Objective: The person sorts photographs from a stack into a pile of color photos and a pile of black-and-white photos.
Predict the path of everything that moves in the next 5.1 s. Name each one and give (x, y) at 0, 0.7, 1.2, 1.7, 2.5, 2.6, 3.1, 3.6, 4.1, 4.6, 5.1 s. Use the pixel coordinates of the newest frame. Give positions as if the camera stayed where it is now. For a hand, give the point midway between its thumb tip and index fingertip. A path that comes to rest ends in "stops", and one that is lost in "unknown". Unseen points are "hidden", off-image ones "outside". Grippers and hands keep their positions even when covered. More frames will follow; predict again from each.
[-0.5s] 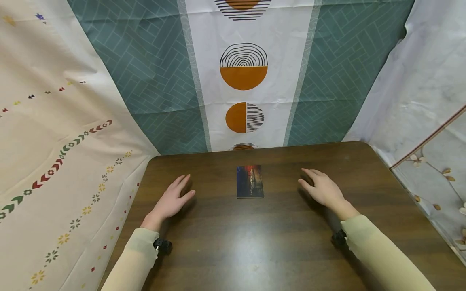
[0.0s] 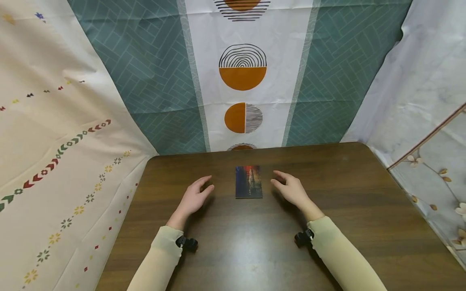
blue and orange sunset photo: (248, 182) (248, 182) (248, 182) (248, 182) (248, 182) (248, 183) (248, 181) (246, 176) (239, 180) (216, 186) (191, 191)
left hand: (210, 181) (233, 183) (235, 185) (236, 184) (236, 183) (236, 184) (236, 182) (232, 177) (225, 181) (202, 187) (176, 193)
right hand: (271, 176) (257, 181) (255, 184) (255, 183) (256, 184) (255, 184) (256, 182) (255, 177) (248, 181) (225, 187) (200, 192)

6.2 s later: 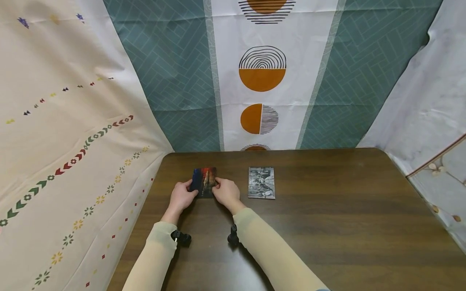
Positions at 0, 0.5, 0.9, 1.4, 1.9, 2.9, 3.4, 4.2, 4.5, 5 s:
left hand: (191, 185) (191, 185) (191, 184) (189, 183) (190, 181) (233, 181) (247, 183) stops
right hand: (212, 183) (213, 183) (212, 183) (213, 186) (219, 187) (268, 178) (274, 185) stops

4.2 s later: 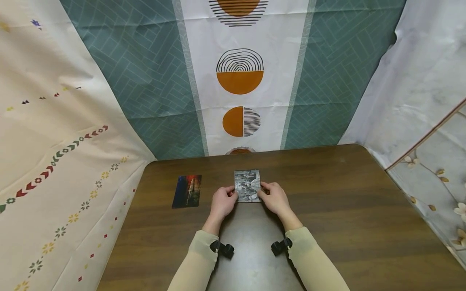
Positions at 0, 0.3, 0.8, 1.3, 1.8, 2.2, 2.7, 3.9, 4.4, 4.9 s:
light gray black-and-white group photo: (248, 186) (247, 186) (247, 186) (247, 183) (252, 180) (265, 179) (283, 179) (308, 182) stops
left hand: (234, 191) (234, 191) (233, 189) (233, 186) (239, 187) (252, 186) (271, 187) (297, 189) stops
right hand: (258, 187) (257, 187) (257, 186) (257, 186) (262, 183) (276, 181) (294, 181) (320, 183) stops

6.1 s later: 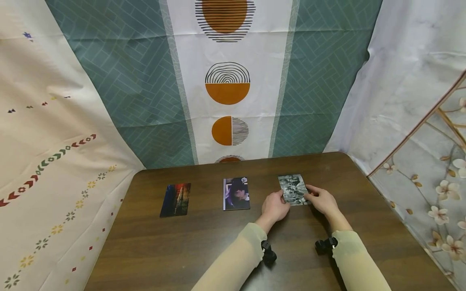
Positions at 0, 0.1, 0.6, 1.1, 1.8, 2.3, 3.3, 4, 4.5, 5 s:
left hand: (284, 197) (284, 197) (282, 199) (275, 199) (248, 197) (227, 197) (222, 198) (223, 197) (221, 193) (223, 193)
right hand: (305, 191) (305, 190) (305, 191) (306, 189) (278, 187) (252, 190) (246, 195) (245, 194) (243, 191) (244, 190)

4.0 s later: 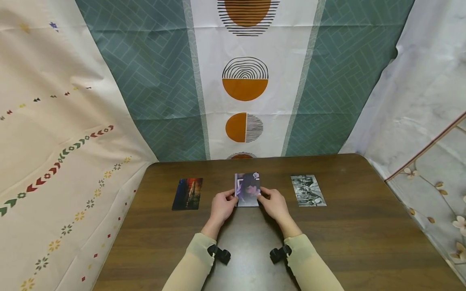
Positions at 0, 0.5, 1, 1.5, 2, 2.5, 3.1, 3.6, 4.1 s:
purple portrait photo: (248, 190) (246, 185) (248, 185) (235, 184) (212, 186) (196, 190) (187, 192) stops
left hand: (235, 194) (233, 190) (235, 190) (221, 189) (200, 191) (183, 193) (175, 196) stops
right hand: (257, 193) (256, 190) (257, 188) (244, 188) (221, 192) (204, 194) (194, 196) stops

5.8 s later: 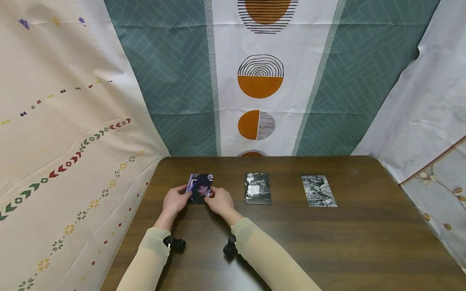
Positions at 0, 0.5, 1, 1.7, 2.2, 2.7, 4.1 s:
left hand: (186, 189) (186, 184) (210, 182) (243, 191) (244, 191) (245, 192) (246, 187)
right hand: (206, 193) (209, 191) (227, 186) (263, 188) (268, 191) (267, 193) (268, 188)

